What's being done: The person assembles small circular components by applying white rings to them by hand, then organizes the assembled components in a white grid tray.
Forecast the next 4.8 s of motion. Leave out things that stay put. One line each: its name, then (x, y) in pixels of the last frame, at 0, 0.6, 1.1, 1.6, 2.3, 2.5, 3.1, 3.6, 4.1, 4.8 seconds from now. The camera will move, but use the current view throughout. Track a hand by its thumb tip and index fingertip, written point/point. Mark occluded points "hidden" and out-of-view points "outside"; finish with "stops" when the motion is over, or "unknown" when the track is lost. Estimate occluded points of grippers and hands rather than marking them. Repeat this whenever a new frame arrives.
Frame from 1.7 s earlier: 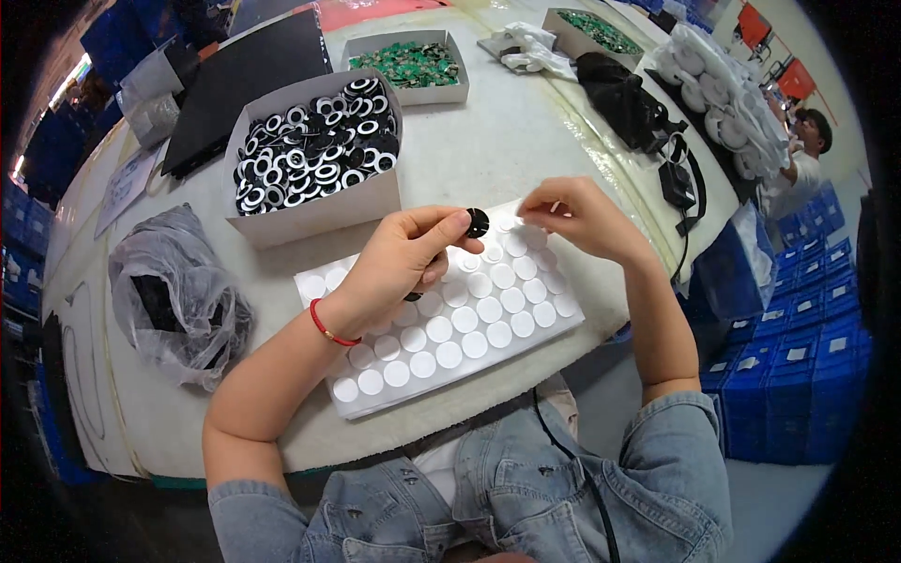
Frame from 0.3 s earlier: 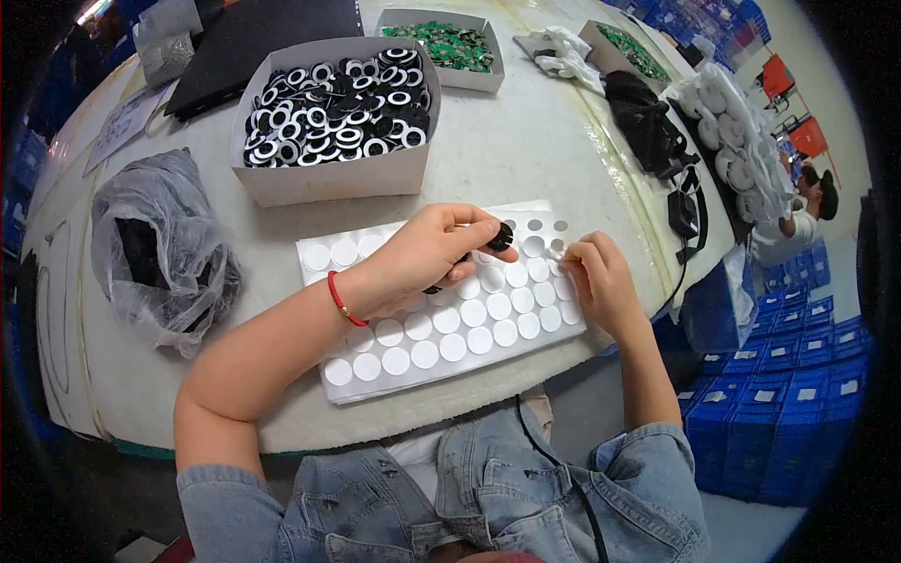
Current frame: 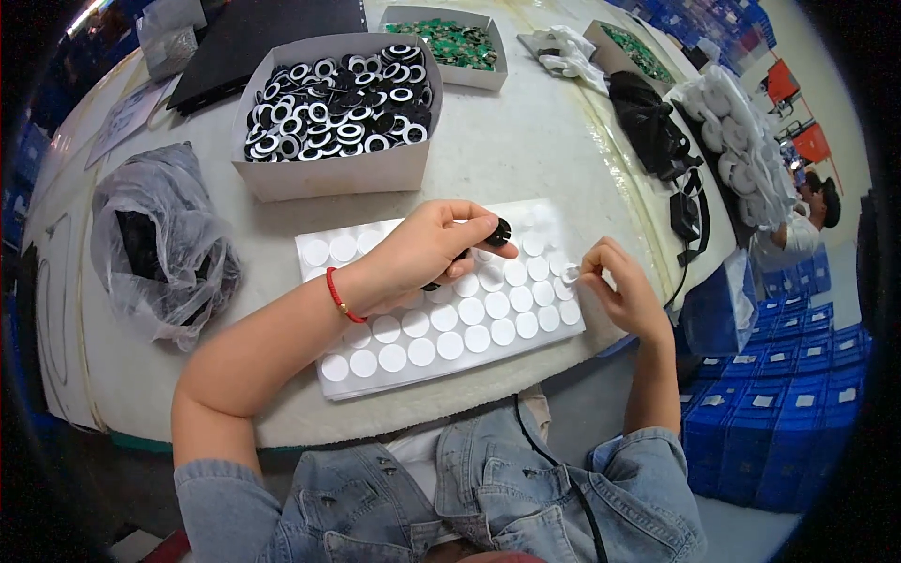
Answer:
black round plastic disc: (497, 232) (499, 240) (502, 241) (425, 109) hidden hidden hidden hidden hidden hidden
white adhesive ring: (572, 273) (502, 241) (502, 243) (425, 109) hidden hidden hidden hidden hidden hidden
black round plastic disc: hidden hidden hidden hidden (476, 266) (474, 264) (484, 245) (499, 227) (496, 226) (503, 248)
white adhesive ring: hidden hidden hidden (533, 244) (533, 244) (533, 244) (533, 244) (532, 244) (539, 268) (506, 247)
small bunch of black discs: (432, 284) (433, 287) (436, 289) (440, 293) (446, 298) (439, 293) (443, 294) (433, 278) (431, 280) (451, 279)
left hand: (496, 219)/(502, 234) (494, 215)/(504, 246) (498, 247)/(518, 240) (417, 126)/(444, 91) (491, 231)/(502, 243) (497, 236)/(502, 248) (495, 251)/(510, 249) (499, 217)/(520, 223) (496, 227)/(507, 221) (505, 235)/(525, 239)
right hand: (585, 278)/(591, 272) (512, 226)/(527, 223) (512, 223)/(525, 221) (563, 222)/(579, 224) (541, 242)/(547, 239) (539, 240)/(545, 237) (537, 244)/(546, 240) (533, 246)/(539, 238) (537, 260)/(546, 250) (519, 242)/(524, 244)

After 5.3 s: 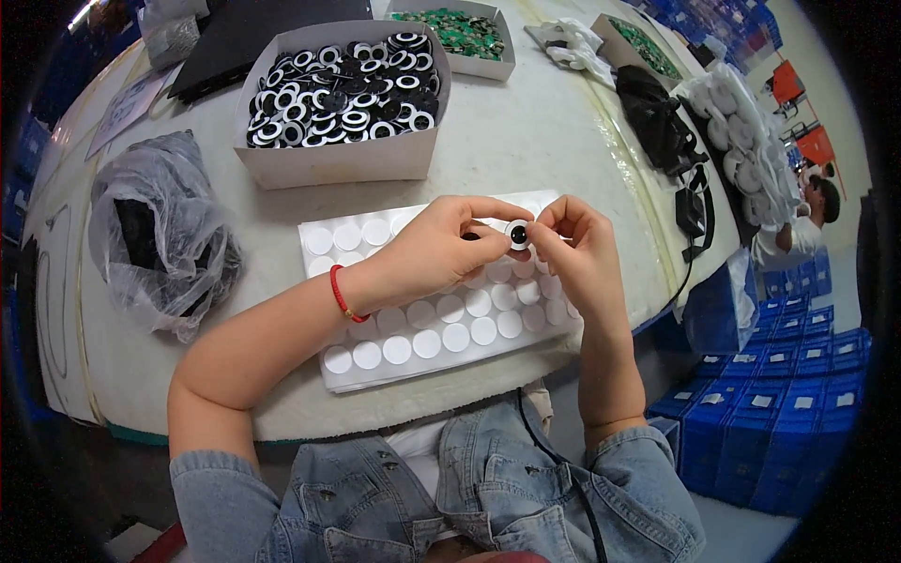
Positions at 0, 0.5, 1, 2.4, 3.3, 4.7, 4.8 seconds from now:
black round plastic disc: hidden hidden hidden (459, 263) (476, 246) (513, 243) (514, 242)
white adhesive ring: hidden hidden hidden (509, 274) (475, 270) (514, 243) (514, 242)
small bunch of black discs: (470, 238) (468, 234) hidden (472, 218) (457, 202) (472, 246) (471, 245)
left hand: (510, 244)/(531, 229) (503, 240)/(526, 226) (351, 66)/(359, 26) (491, 224)/(498, 190) (473, 203)/(487, 185) (508, 252)/(525, 244) (507, 252)/(523, 245)
right hand: (531, 225)/(537, 233) (524, 231)/(533, 233) (566, 228)/(586, 237) (518, 274)/(524, 265) (494, 255)/(488, 256) (530, 240)/(538, 240) (528, 242)/(538, 241)

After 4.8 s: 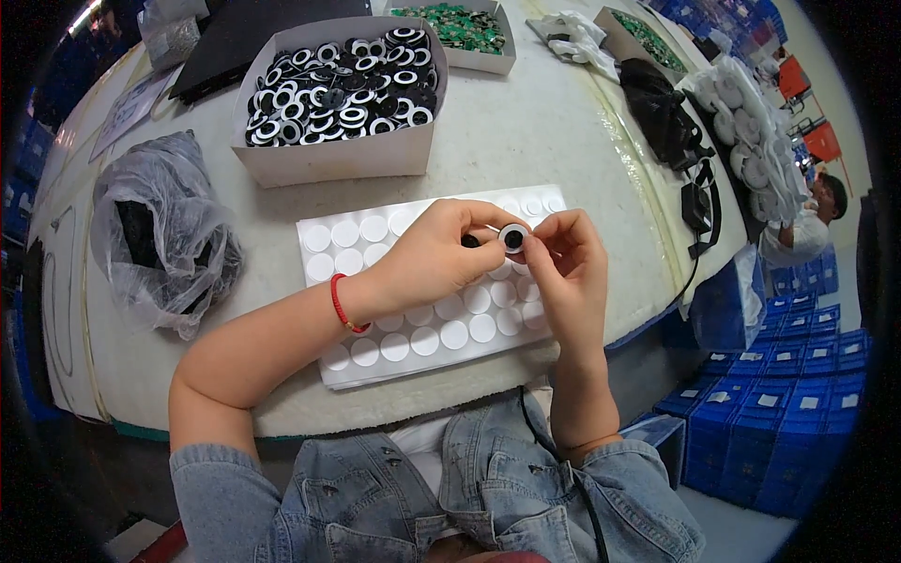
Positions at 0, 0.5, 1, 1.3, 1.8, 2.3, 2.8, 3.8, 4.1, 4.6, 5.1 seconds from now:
black round plastic disc: (514, 238) (424, 89) (338, 100) (338, 100) (338, 100) (338, 100) (338, 100) hidden hidden hidden hidden
white adhesive ring: (514, 238) (425, 89) hidden hidden hidden hidden hidden hidden hidden hidden hidden
black round plastic disc: hidden hidden (473, 199) (500, 235) (506, 238) (517, 251) (519, 248) hidden hidden hidden hidden
white adhesive ring: hidden hidden (566, 251) (566, 251) (575, 271) (528, 257) (519, 248) hidden hidden hidden hidden
black round plastic disc: hidden hidden hidden hidden hidden hidden hidden (394, 130) (491, 245) (497, 243) (511, 249)
white adhesive ring: hidden hidden hidden hidden hidden hidden hidden (522, 259) (523, 262) (567, 290) (499, 305)
small bunch of black discs: (470, 241) (457, 233) (441, 224) (461, 253) (472, 260) (475, 266) (477, 243) (374, 148) (437, 260) hidden hidden
left hand: (506, 248)/(523, 241) (411, 105)/(423, 86) (477, 186)/(504, 183) (508, 220)/(519, 235) (508, 227)/(520, 243) (513, 233)/(523, 258) (515, 246)/(526, 263) (412, 95)/(442, 101) (482, 229)/(508, 225) (502, 242)/(515, 231) (518, 248)/(534, 246)
right hand: (528, 237)/(539, 236) (557, 239)/(572, 236) (570, 259)/(574, 246) (573, 255)/(573, 245) (583, 279)/(586, 274) (542, 246)/(554, 242) (532, 234)/(545, 232) (533, 265)/(536, 253) (528, 260)/(533, 255) (567, 280)/(571, 278) (515, 306)/(518, 302)

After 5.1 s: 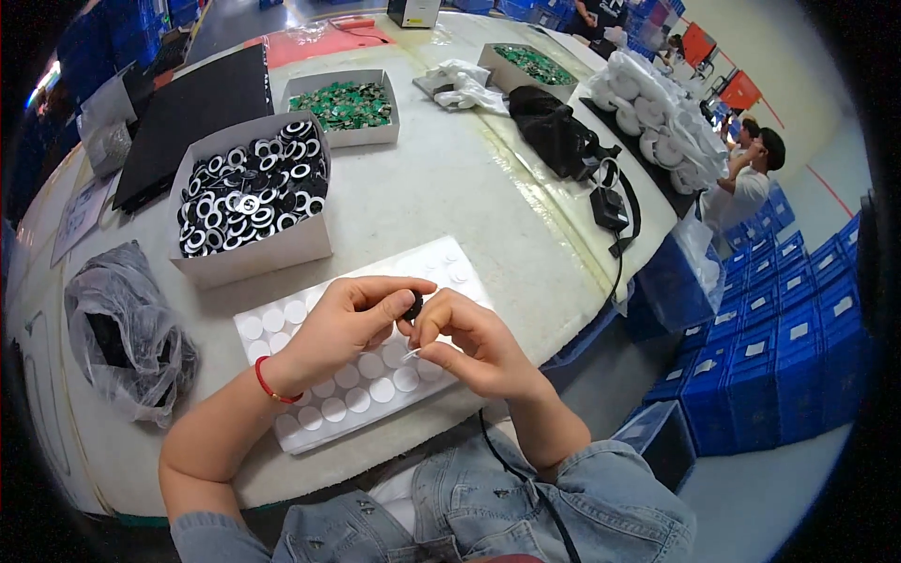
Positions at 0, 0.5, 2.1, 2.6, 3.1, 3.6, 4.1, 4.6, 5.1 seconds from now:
black round plastic disc: (410, 304) (427, 311) (435, 320) (432, 315) (317, 197) hidden hidden hidden hidden
white adhesive ring: (411, 355) (418, 340) (435, 320) (432, 315) (317, 196) hidden hidden hidden hidden
black round plastic disc: hidden hidden hidden hidden hidden (310, 252) (407, 317) (429, 315) (437, 309)
white adhesive ring: hidden hidden hidden hidden hidden (487, 312) (486, 313) (491, 335) (437, 309)
left hand: (413, 302)/(432, 296) (418, 323)/(430, 308) (428, 324)/(454, 312) (426, 324)/(455, 308) (315, 213)/(326, 170) (309, 219)/(342, 207) (404, 305)/(422, 305) (422, 304)/(437, 305) (423, 308)/(446, 308)
right hand: (425, 352)/(426, 348) (432, 337)/(434, 331) (439, 307)/(453, 309) (443, 298)/(449, 293) (459, 298)/(472, 287) (493, 309)/(494, 301) (495, 317)/(499, 312) (498, 326)/(503, 325) (447, 298)/(458, 291)

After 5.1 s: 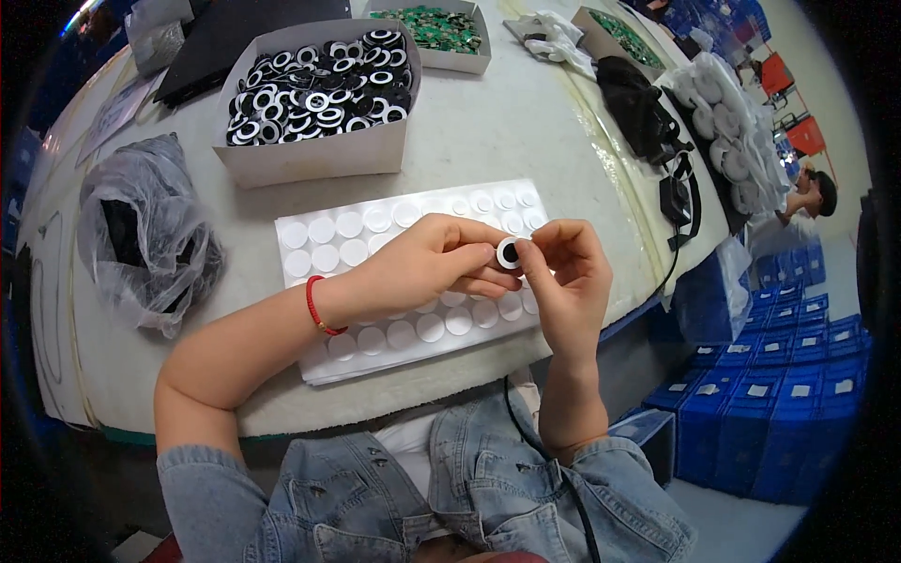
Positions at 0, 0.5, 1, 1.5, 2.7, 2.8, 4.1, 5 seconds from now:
black round plastic disc: (510, 253) (505, 257) (477, 205) (312, 105) hidden hidden hidden hidden
white adhesive ring: (510, 253) (505, 257) (477, 205) (313, 105) hidden hidden hidden hidden
handful of black discs: hidden hidden hidden hidden hidden hidden (105, 248) (402, 235)
left hand: (497, 248)/(516, 254) (495, 258)/(513, 255) (460, 218)/(478, 202) (300, 105)/(298, 101) (189, 201)/(172, 188) (194, 199)/(173, 181) (124, 219)/(113, 268) (408, 143)/(441, 209)
right hand: (522, 244)/(535, 239) (520, 245)/(532, 241) (496, 261)/(517, 253) (576, 225)/(587, 225) (517, 141)/(531, 142) (512, 146)/(524, 143) (500, 174)/(508, 167) (444, 205)/(434, 189)

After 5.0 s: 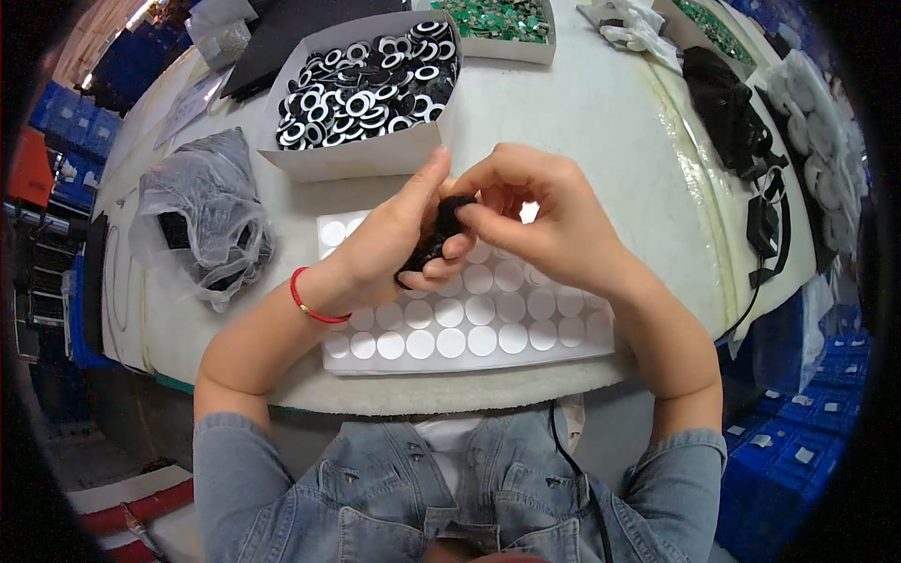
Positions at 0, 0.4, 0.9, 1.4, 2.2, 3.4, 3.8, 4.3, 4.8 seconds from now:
black round plastic disc: (456, 210) (449, 219) (460, 238) (471, 237) (479, 234) (477, 242) (351, 106) hidden hidden
white adhesive ring: hidden hidden hidden hidden (478, 233) (477, 242) (351, 106) hidden hidden
black round plastic disc: hidden hidden hidden hidden hidden hidden hidden (416, 215) (461, 250)
white adhesive ring: hidden hidden hidden hidden hidden hidden (473, 250) (493, 268) (518, 291)
handful of black discs: (427, 248) (397, 258) (406, 247) (415, 257) (424, 261) (425, 253) (293, 129) (379, 258) (423, 257)
left hand: (438, 150)/(473, 222) (424, 183)/(457, 243) (455, 221)/(461, 248) (458, 230)/(468, 252) (465, 238)/(487, 244) (465, 257)/(472, 256) (327, 110)/(323, 93) (410, 214)/(456, 204) (460, 242)/(484, 241)
right hand: (472, 220)/(465, 201) (477, 226)/(461, 200) (524, 250)/(522, 243) (522, 271)/(520, 259) (493, 225)/(500, 217) (479, 259)/(484, 228) (494, 233)/(497, 226) (488, 275)/(488, 263) (522, 291)/(530, 281)

